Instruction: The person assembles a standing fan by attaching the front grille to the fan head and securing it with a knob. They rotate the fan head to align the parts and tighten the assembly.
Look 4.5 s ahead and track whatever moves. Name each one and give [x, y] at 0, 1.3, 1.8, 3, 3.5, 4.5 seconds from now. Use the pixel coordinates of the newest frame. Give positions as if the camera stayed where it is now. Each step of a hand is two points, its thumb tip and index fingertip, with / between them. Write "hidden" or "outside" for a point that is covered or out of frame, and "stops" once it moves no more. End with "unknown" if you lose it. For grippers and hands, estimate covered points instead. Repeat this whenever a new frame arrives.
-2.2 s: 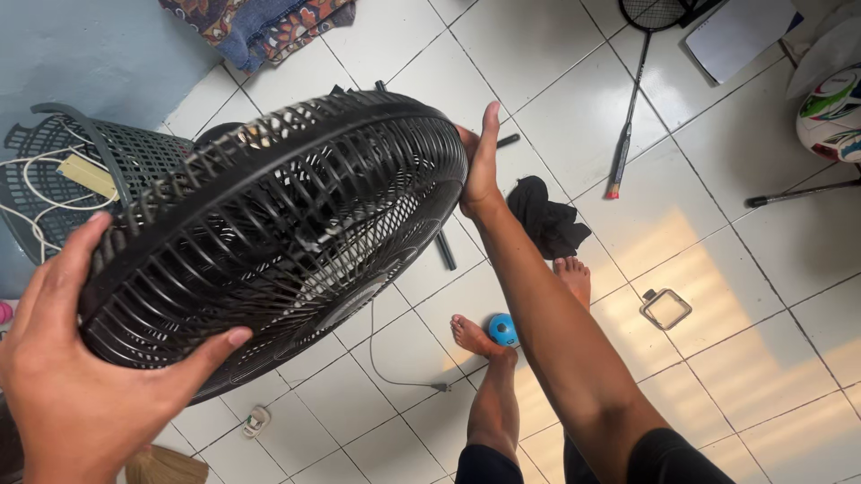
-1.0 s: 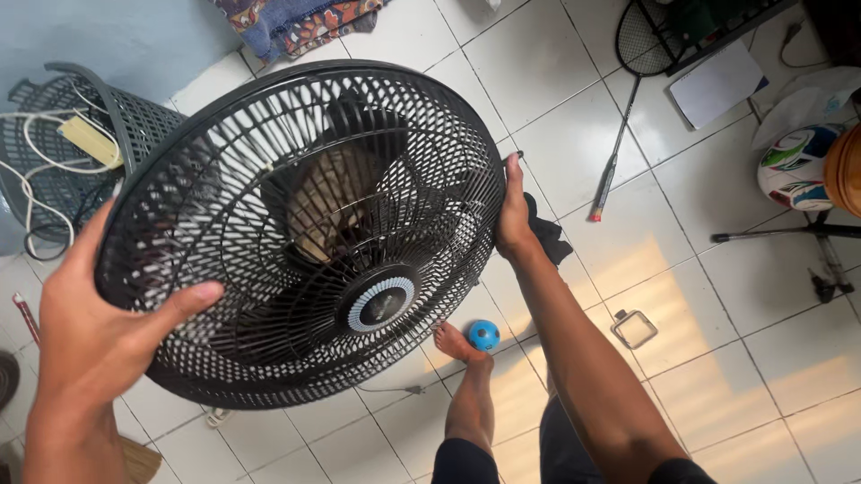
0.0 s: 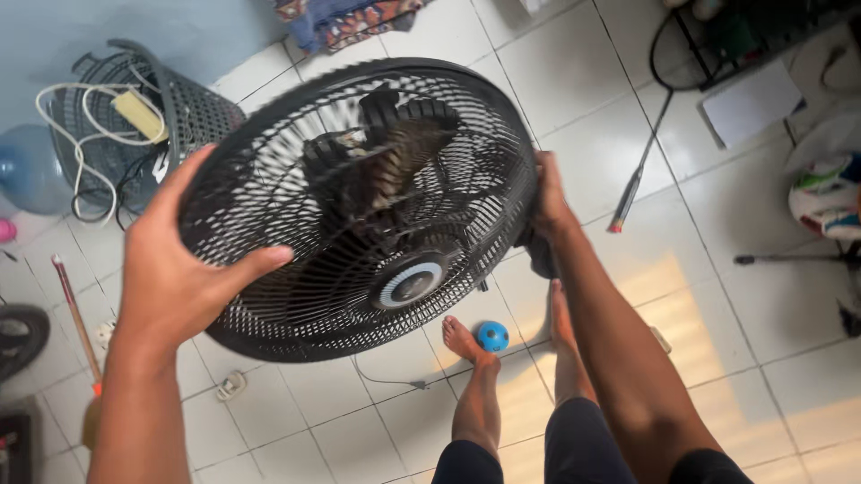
black standing fan with round grille: [361, 211] [357, 207] [350, 206] [419, 172] [424, 170] [431, 175]
left hand: [291, 254]/[214, 149] [308, 252]/[220, 140] [304, 256]/[215, 146] [318, 271]/[222, 194] [268, 249]/[230, 192] [278, 230]/[241, 203]
right hand: [541, 143]/[498, 154] [463, 37]/[448, 68] [482, 161]/[483, 56] [597, 152]/[549, 135] [604, 147]/[554, 125] [604, 162]/[559, 132]

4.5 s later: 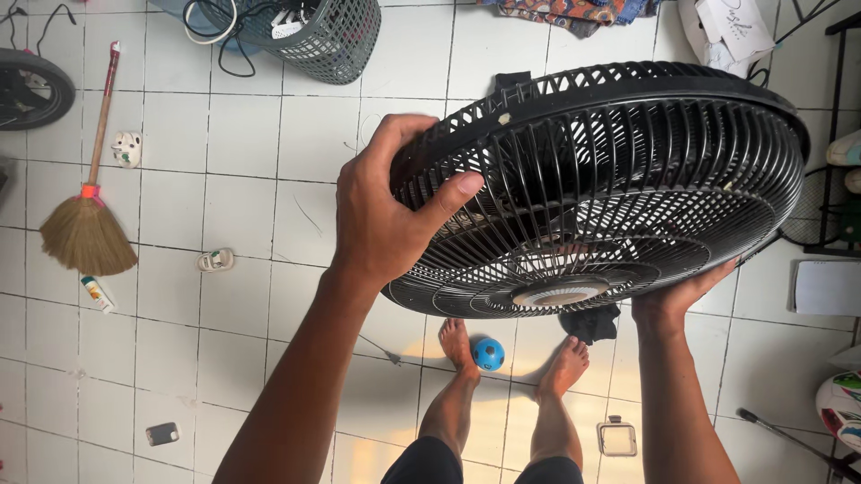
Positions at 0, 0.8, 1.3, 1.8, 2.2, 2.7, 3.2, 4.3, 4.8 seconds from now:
black standing fan with round grille: [592, 188] [589, 195] [573, 193] [532, 191] [530, 197] [525, 207] [556, 215] [522, 191] [521, 190]
left hand: [484, 175]/[444, 127] [508, 246]/[467, 109] [509, 227]/[463, 103] [511, 235]/[468, 107] [523, 239]/[479, 116] [518, 243]/[471, 116] [525, 243]/[480, 118] [500, 254]/[453, 130] [500, 262]/[434, 138]
right hand: [740, 257]/[704, 206] [729, 264]/[685, 219] [738, 251]/[690, 213] [640, 274]/[593, 246] [629, 270]/[591, 247] [553, 289]/[526, 257] [513, 285]/[495, 259] [641, 262]/[612, 244] [667, 239]/[632, 223]

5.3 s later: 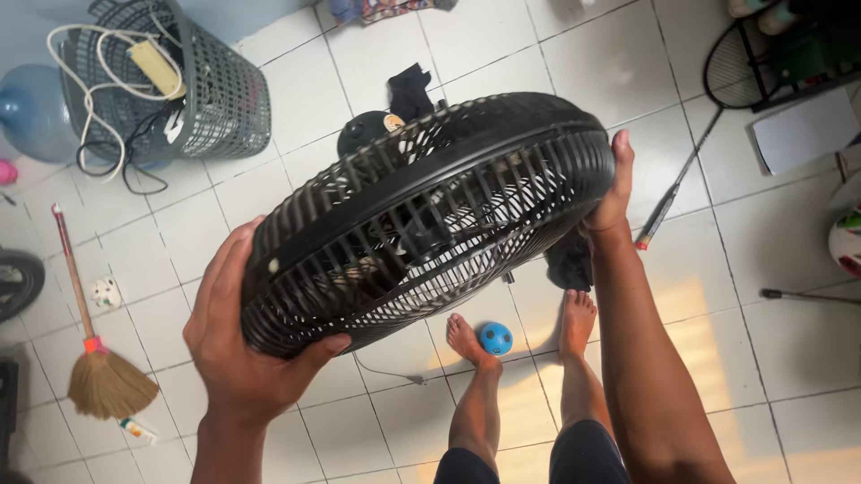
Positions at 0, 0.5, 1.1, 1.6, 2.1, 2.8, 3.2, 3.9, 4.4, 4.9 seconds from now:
black standing fan with round grille: [428, 222] [396, 220] [351, 242] [331, 259] [314, 270] [299, 280] [348, 238] [379, 209] [382, 202] [386, 204]
left hand: [351, 332]/[248, 232] [351, 325]/[243, 218] [365, 314]/[253, 208] [368, 310]/[245, 210] [380, 316]/[220, 214] [305, 354]/[229, 261] [201, 335]/[234, 268] [234, 325]/[258, 276] [275, 314]/[285, 282] [283, 316]/[287, 273]
right hand: [631, 136]/[574, 154] [539, 175]/[508, 83] [360, 234]/[402, 116] [333, 203]/[392, 153] [292, 281]/[286, 165] [260, 290]/[308, 174] [509, 120]/[482, 112] [606, 111]/[531, 134] [602, 129]/[533, 118] [596, 136]/[539, 122]

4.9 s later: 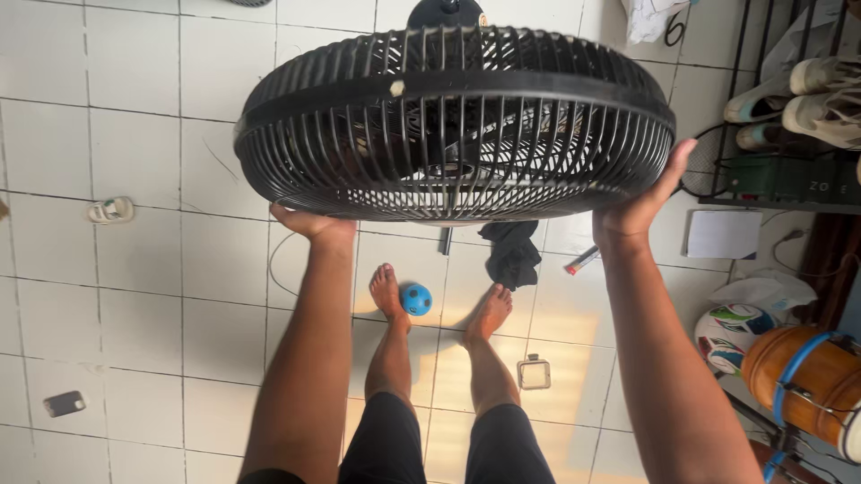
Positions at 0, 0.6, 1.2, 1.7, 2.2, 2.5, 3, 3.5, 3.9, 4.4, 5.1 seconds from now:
black standing fan with round grille: [455, 124] [437, 123] [447, 117] [464, 120] [488, 125] [493, 128] [483, 151] [459, 165] [458, 162] [441, 154] [471, 166]
left hand: [275, 192]/[298, 150] [316, 187]/[339, 154] [206, 125]/[227, 56] [319, 62]/[310, 39] [429, 88]/[393, 28] [440, 97]/[400, 52] [456, 153]/[422, 77] [458, 179]/[422, 94] [452, 171]/[414, 88] [460, 174]/[422, 86] [477, 182]/[433, 103]
right hand: [686, 146]/[632, 113] [643, 167]/[612, 143] [695, 131]/[669, 62] [694, 110]/[650, 83] [675, 149]/[692, 69] [588, 210]/[665, 107] [544, 162]/[589, 103] [495, 46]/[512, 28] [494, 45]/[514, 39] [490, 17]/[503, 35] [495, 30]/[519, 17]

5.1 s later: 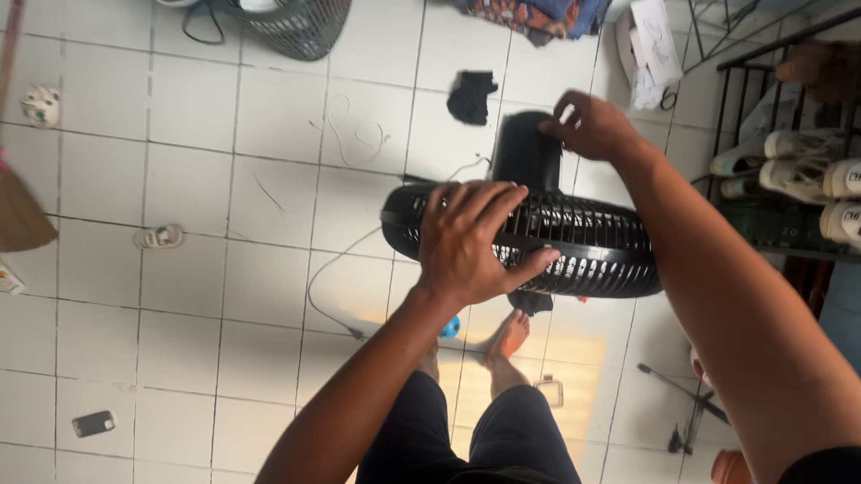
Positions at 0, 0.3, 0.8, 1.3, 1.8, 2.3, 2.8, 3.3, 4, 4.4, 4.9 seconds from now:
black standing fan with round grille: [527, 237] [536, 243] [532, 251] [530, 254] [530, 251] [534, 249] [532, 246] [517, 238] [518, 243] [533, 248] [530, 231]
left hand: [554, 260]/[518, 198] [561, 260]/[530, 201] [532, 224]/[522, 197] [527, 204]/[513, 193] [511, 192]/[506, 187] [513, 195]/[508, 193] [517, 199]/[515, 197] [517, 202]/[513, 198] [514, 202]/[508, 199] [516, 189]/[506, 191] [542, 147]/[514, 164]
right hand: [543, 128]/[560, 118] [563, 172]/[564, 158] [549, 217]/[559, 206] [544, 238]/[571, 202] [532, 256]/[542, 216] [541, 258]/[573, 200] [547, 241]/[545, 215] [543, 198]/[547, 191] [552, 207]/[554, 202] [551, 252]/[576, 200] [552, 267]/[581, 165]

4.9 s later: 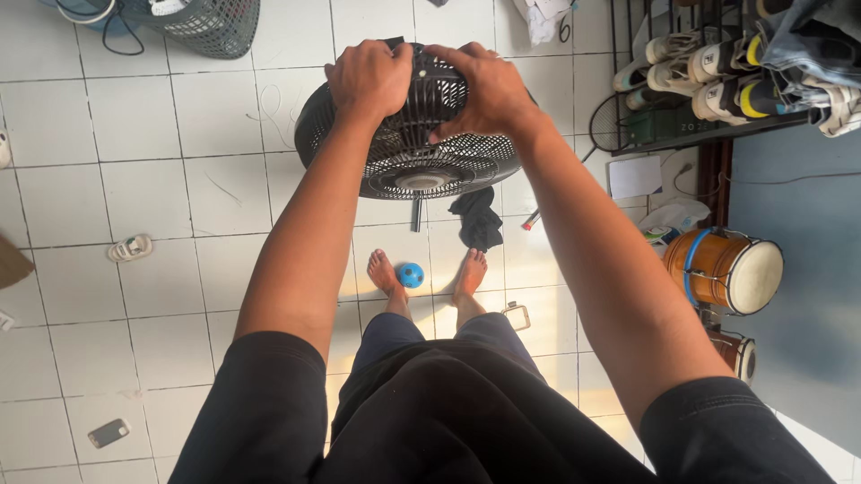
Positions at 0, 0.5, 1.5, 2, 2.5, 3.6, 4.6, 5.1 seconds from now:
left hand: [401, 47]/[389, 73] [410, 84]/[373, 55] [400, 70]/[374, 58] [395, 75]/[369, 60] [396, 77]/[370, 63] [429, 93]/[417, 91] [383, 88]/[380, 95] [374, 99]/[366, 91]
right hand: [437, 146]/[428, 48] [440, 146]/[428, 45] [441, 146]/[432, 46] [437, 151]/[426, 50] [439, 154]/[426, 51] [449, 116]/[455, 84] [468, 100]/[484, 104] [450, 96]/[461, 71]

